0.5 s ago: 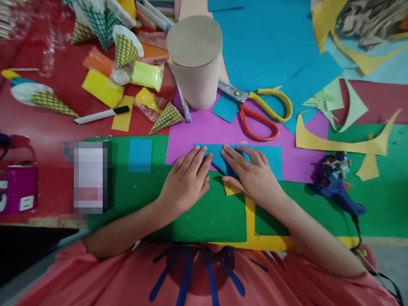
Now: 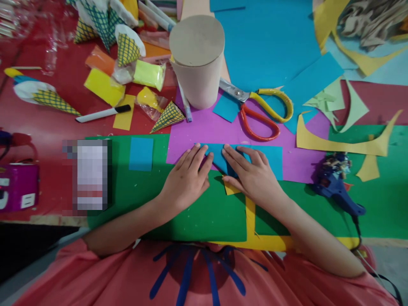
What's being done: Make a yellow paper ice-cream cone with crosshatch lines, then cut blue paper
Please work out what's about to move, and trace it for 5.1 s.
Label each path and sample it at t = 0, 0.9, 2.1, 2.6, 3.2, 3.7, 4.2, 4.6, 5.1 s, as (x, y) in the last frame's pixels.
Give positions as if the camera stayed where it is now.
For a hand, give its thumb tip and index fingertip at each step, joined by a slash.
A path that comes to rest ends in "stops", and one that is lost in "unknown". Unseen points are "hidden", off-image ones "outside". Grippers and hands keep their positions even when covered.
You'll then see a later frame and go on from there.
left hand: (204, 174)/(212, 155) (203, 173)/(213, 155) (209, 189)/(220, 166) (206, 175)/(211, 154) (205, 175)/(208, 155) (205, 173)/(208, 154) (206, 179)/(210, 161) (215, 185)/(217, 168) (216, 189)/(224, 175)
right hand: (222, 180)/(223, 152) (221, 180)/(222, 151) (226, 186)/(220, 169) (222, 188)/(216, 170) (220, 192)/(216, 170) (229, 189)/(222, 179) (229, 192)/(223, 183) (231, 189)/(226, 184) (226, 179)/(229, 147)

